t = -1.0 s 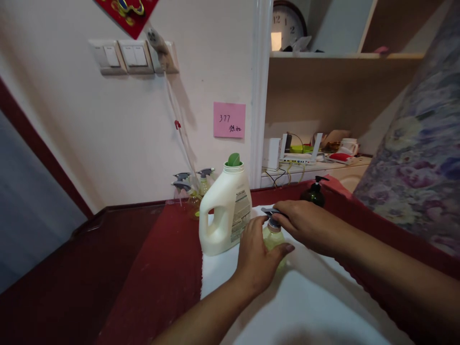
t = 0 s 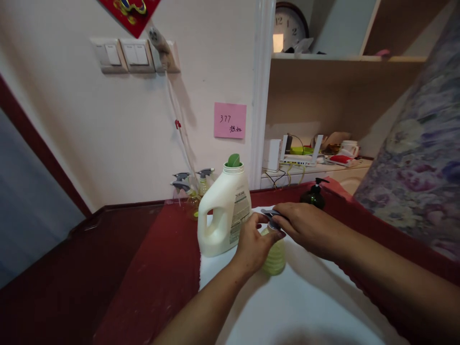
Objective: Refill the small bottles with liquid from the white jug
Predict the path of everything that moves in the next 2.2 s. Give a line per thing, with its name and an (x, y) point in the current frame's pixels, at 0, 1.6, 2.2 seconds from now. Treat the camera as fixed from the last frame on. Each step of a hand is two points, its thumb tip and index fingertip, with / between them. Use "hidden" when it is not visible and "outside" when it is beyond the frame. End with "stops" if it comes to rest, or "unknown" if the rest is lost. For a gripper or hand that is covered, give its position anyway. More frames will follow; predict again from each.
left hand: (287, 229)/(274, 223) (284, 232)/(281, 226) (280, 233)/(284, 227)
right hand: (274, 217)/(279, 227) (275, 217)/(279, 226) (314, 211)/(304, 203)

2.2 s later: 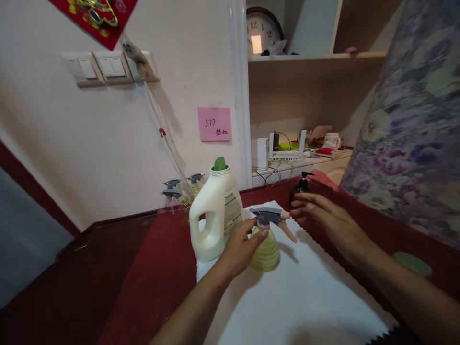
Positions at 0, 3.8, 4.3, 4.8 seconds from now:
ribbed spray bottle with pink trigger: (265, 246) hidden (318, 203) (318, 203)
round yellow bottle: (184, 210) (186, 217) (143, 249) (232, 282)
gray spray head with pale green trigger: (172, 195) (168, 198) (120, 215) (221, 241)
left hand: (269, 230)/(272, 224) (189, 210)/(183, 208) (156, 254)/(144, 232) (242, 313)/(231, 258)

